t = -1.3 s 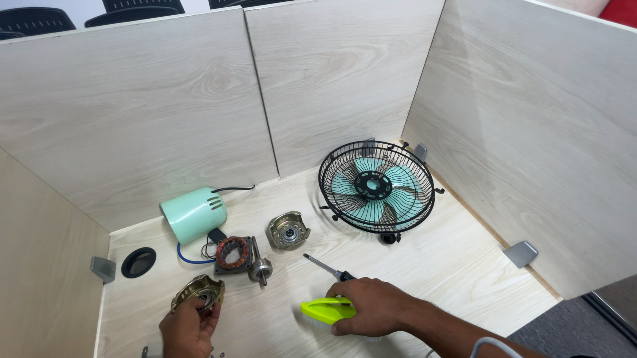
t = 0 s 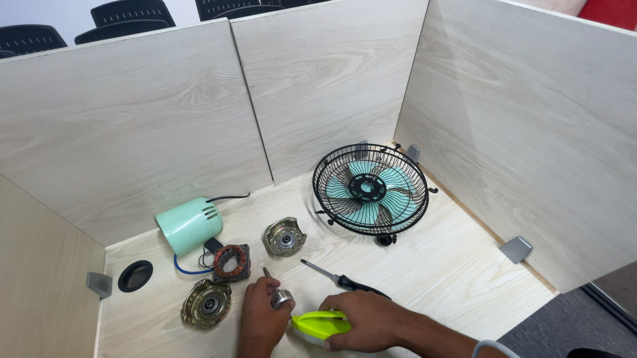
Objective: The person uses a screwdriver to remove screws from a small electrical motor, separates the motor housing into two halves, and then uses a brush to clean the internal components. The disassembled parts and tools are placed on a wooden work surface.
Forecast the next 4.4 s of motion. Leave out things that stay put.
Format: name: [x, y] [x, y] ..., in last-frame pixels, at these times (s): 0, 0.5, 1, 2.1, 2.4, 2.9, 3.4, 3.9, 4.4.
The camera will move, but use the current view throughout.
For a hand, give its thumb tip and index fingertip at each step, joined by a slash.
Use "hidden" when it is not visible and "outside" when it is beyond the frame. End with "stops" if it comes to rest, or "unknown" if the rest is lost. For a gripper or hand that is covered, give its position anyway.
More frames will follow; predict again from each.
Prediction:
neon yellow-green scrub brush: [320, 325] [310, 286] [292, 300] [284, 281] [303, 274] [301, 262] [320, 228] [283, 275] [305, 260]
metal motor rotor with shaft: [281, 298] [274, 332] [271, 318] [265, 300] [271, 306] [275, 294] [252, 285] [261, 285] [260, 288]
left hand: [291, 305]/[273, 287] [270, 320]/[273, 322] [282, 307]/[268, 310] [280, 308]/[261, 284] [284, 317]/[274, 288] [284, 310]/[280, 277] [251, 287]/[243, 278] [242, 278]/[258, 279] [236, 282]/[263, 280]
right hand: [331, 350]/[326, 318] [306, 310]/[303, 266] [303, 336]/[291, 275] [302, 312]/[282, 260] [320, 300]/[299, 257] [318, 289]/[300, 245] [325, 256]/[322, 208] [296, 310]/[271, 243] [322, 283]/[303, 239]

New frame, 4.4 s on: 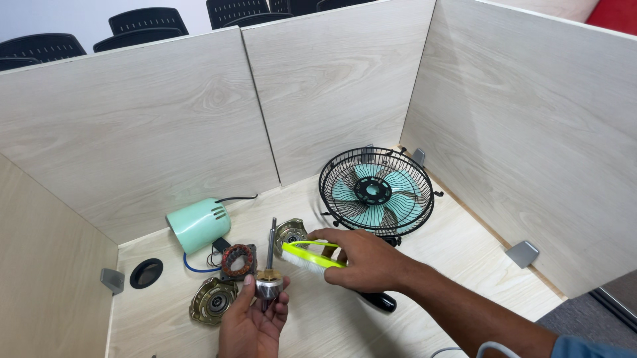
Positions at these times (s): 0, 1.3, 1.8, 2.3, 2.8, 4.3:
neon yellow-green scrub brush: [314, 257] [301, 278] [307, 278] [292, 257] [286, 250] [288, 242]
metal motor rotor with shaft: [269, 285] [261, 274] [255, 275] [249, 268] [271, 274] [261, 255]
left hand: [246, 278]/[272, 277] [281, 283]/[251, 262] [268, 285]/[246, 267] [265, 272]/[241, 264] [286, 282]/[264, 263] [249, 261]/[255, 252]
right hand: [330, 278]/[312, 236] [299, 287]/[297, 254] [301, 261]/[300, 275] [315, 287]/[283, 233] [301, 280]/[277, 229] [279, 280]/[290, 214]

